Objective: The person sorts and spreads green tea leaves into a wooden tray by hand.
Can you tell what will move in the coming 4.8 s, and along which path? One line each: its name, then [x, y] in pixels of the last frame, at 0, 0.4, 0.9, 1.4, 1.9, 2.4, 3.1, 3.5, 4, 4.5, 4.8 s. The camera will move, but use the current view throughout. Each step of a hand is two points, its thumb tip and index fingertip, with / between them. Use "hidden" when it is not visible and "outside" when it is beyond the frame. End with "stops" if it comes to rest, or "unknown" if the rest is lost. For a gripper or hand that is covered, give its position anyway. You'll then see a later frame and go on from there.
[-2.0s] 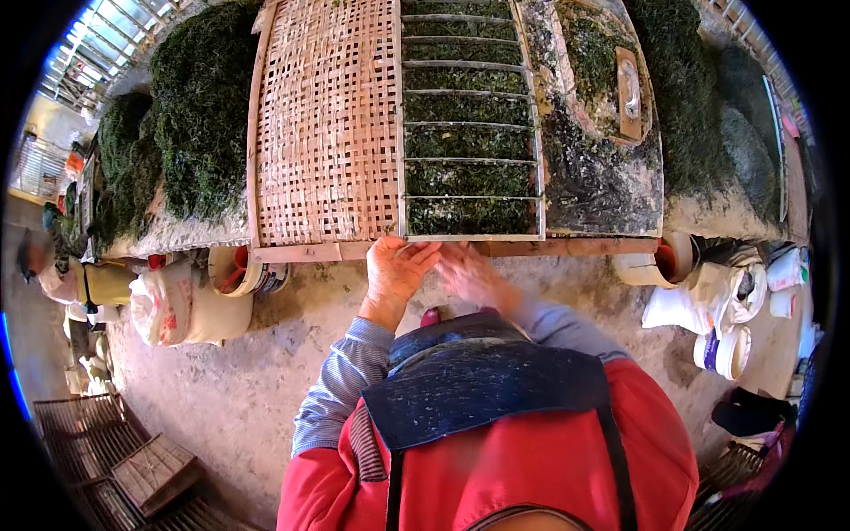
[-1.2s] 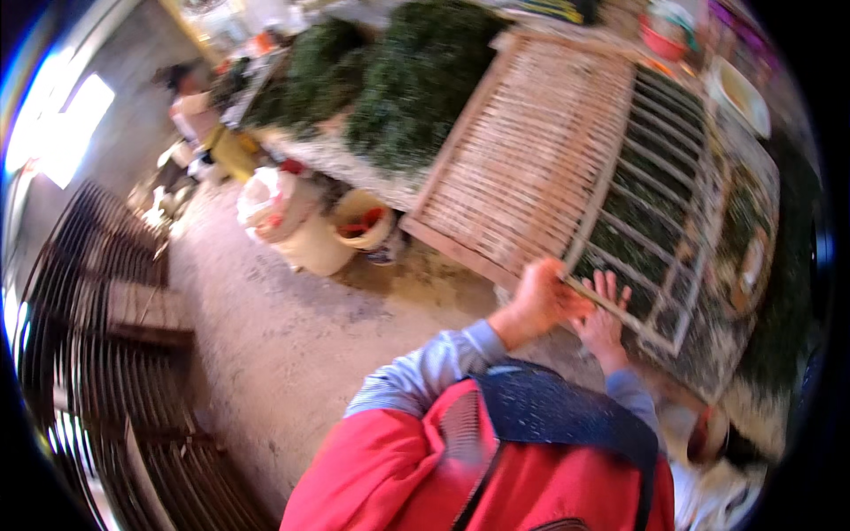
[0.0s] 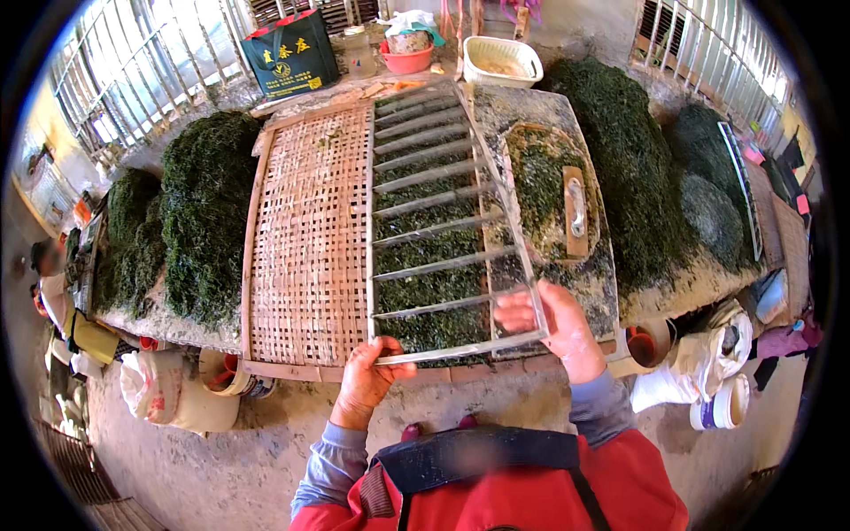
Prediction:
ladder-like metal divider frame: [438, 212] [450, 193] [341, 200] [320, 230] [309, 225] [307, 227] [307, 227] [307, 227] [307, 227] [307, 227] [306, 249]
dark stained board with scrap tray and trowel: [547, 210] [547, 210] [547, 210] [547, 210] [547, 210] [544, 219] [517, 216] [465, 221] [428, 214] [449, 217] [452, 221]
left hand: [371, 338]/[393, 342] [442, 349]/[432, 349] [299, 345]/[296, 354] [283, 347]/[276, 356] [279, 321]/[268, 311] [498, 330]/[499, 313] [445, 251]/[444, 270] [389, 298]/[385, 318] [359, 287]/[362, 304] [351, 292]/[342, 310] [313, 352]/[325, 370]
right hand: [544, 279]/[513, 285] [527, 276]/[509, 302] [398, 306]/[399, 312] [364, 328]/[372, 333] [483, 320]/[485, 308] [623, 316]/[624, 323] [602, 298]/[588, 298] [575, 306]/[561, 310] [543, 278]/[527, 285] [542, 279]/[536, 288] [539, 283]/[534, 292]

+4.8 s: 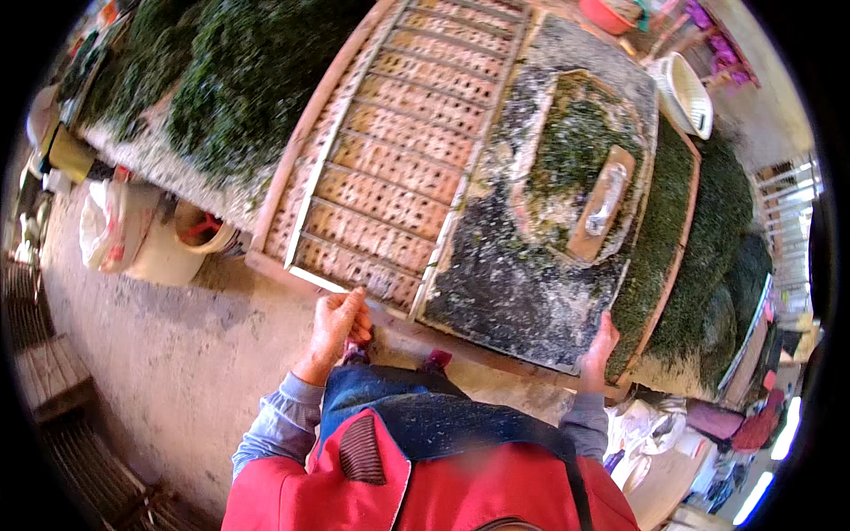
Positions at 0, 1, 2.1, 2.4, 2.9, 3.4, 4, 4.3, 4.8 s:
ladder-like metal divider frame: [401, 139] [403, 120] [391, 133] [288, 25] stops
dark stained board with scrap tray and trowel: [555, 192] [557, 182] [560, 169] stops
bunch of stringy green leaves: hidden hidden hidden hidden [269, 127] [249, 70] [269, 89] [224, 65] [246, 85]
left hand: [365, 286]/[370, 311] [359, 287]/[358, 302] [361, 300]/[361, 311] [283, 250]/[277, 244] [260, 150]/[245, 122] [226, 89]/[229, 78] [231, 109]/[240, 82] [199, 52]/[205, 31] [215, 72]/[218, 39]
right hand: [607, 313]/[596, 315] [596, 313]/[586, 323] [520, 267]/[520, 258] [456, 241]/[454, 229] [263, 166]/[257, 112] [262, 74]/[257, 53] [302, 88]/[300, 82] [258, 57]/[245, 53] [279, 99]/[305, 74]

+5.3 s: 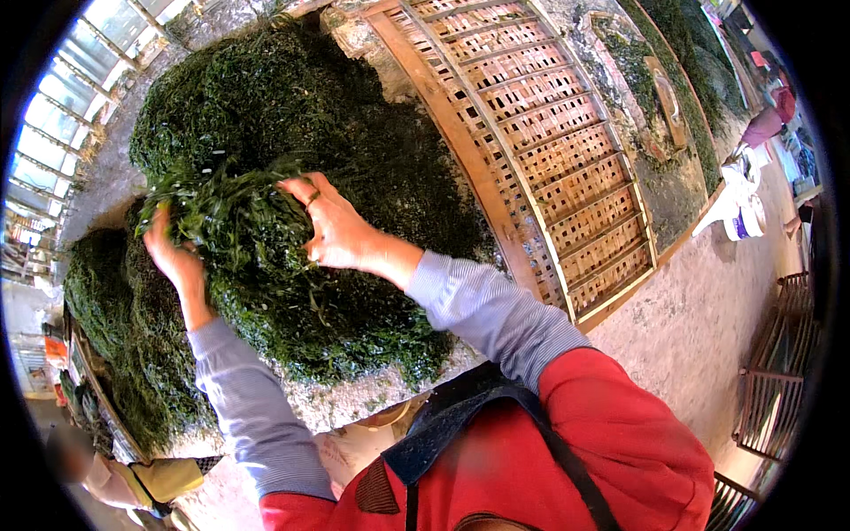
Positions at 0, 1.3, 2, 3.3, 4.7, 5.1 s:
bunch of stringy green leaves: [239, 219] [346, 194] [345, 183] [322, 207] [362, 195] [368, 255]
left hand: [184, 241]/[172, 208] [283, 262]/[265, 228] [410, 348]/[402, 301] [293, 204]/[273, 189] [355, 302]/[341, 278] [366, 323]/[373, 300]
right hand: [308, 231]/[299, 183] [394, 187]/[398, 159] [399, 218]/[395, 176] [364, 139]/[373, 96] [395, 184]/[394, 153] [419, 293]/[407, 257]

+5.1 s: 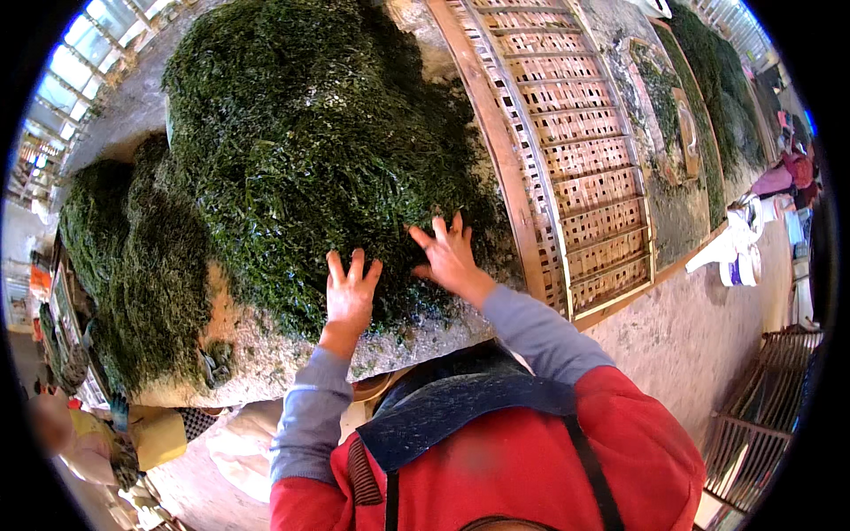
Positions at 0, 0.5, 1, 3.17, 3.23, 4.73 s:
bunch of stringy green leaves: [379, 219] [357, 206] [401, 143] [399, 135] [403, 136] [240, 10]
left hand: [366, 286]/[378, 263] [375, 258]/[373, 230] [321, 118]/[324, 114] [384, 77]/[417, 90] [395, 43]/[430, 70] unknown
right hand: [422, 265]/[416, 227] [423, 194]/[407, 172] [422, 117]/[403, 100] [407, 79]/[405, 68] [421, 83]/[412, 60] [417, 227]/[400, 208]

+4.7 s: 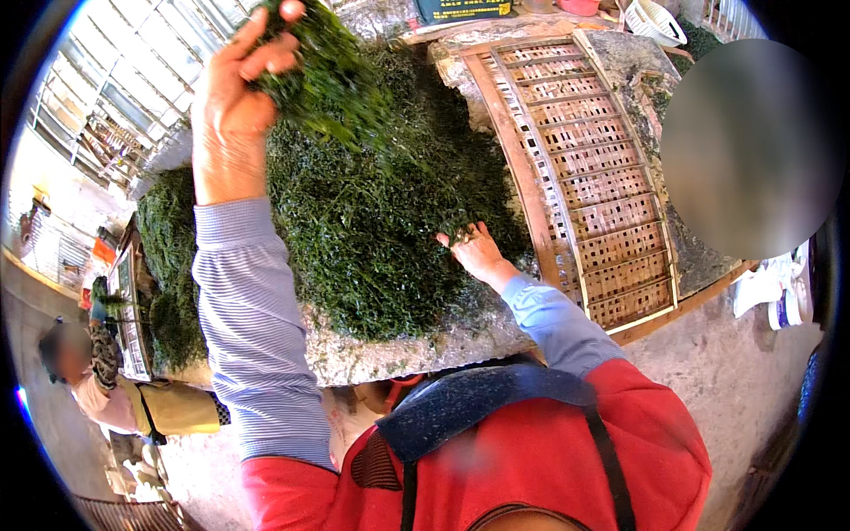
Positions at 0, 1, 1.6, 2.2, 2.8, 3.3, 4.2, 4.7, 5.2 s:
bunch of stringy green leaves: [319, 77] [435, 214] [377, 125] [425, 257] [493, 94] [620, 99] [544, 56] [518, 57] [522, 56]
left hand: [267, 20]/[286, 13] [437, 154]/[438, 163] [336, 60]/[369, 64] [406, 207]/[432, 219] [467, 26]/[480, 40] [630, 104]/[623, 103] [514, 60]/[513, 65] [494, 56]/[491, 58] [496, 72]/[498, 61]
right hand: [456, 252]/[442, 234] [475, 140]/[479, 127] [394, 192]/[395, 191] [427, 233]/[433, 231] [587, 239]/[568, 226] [642, 69]/[632, 73] [607, 27]/[613, 33] [540, 42]/[539, 49] [535, 52]/[534, 54]

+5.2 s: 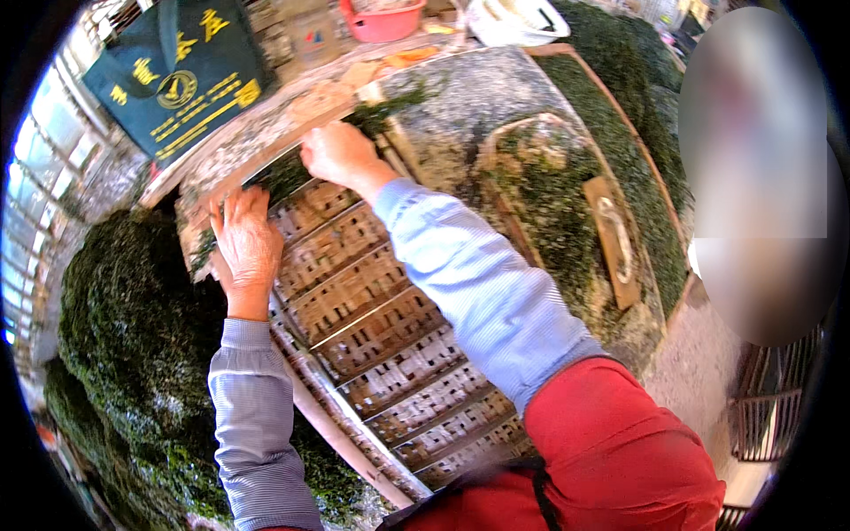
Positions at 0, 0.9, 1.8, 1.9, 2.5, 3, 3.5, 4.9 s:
bunch of stringy green leaves: [290, 173] [315, 159] [286, 176] [288, 178] [307, 161] [302, 164] [280, 182] [269, 187]
left hand: [252, 224]/[253, 199] [279, 219]/[270, 198] [365, 162]/[368, 138] [368, 163]/[371, 139] [277, 203]/[287, 178] [274, 216]/[273, 203] [276, 222]/[268, 214] [222, 229]/[215, 190]
right hand: [311, 153]/[312, 155] [499, 125]/[490, 114] [389, 114]/[382, 100] [375, 106]/[366, 101] [338, 158]/[349, 151] [575, 231]/[570, 211] [318, 139]/[304, 119] [310, 194]/[294, 177]

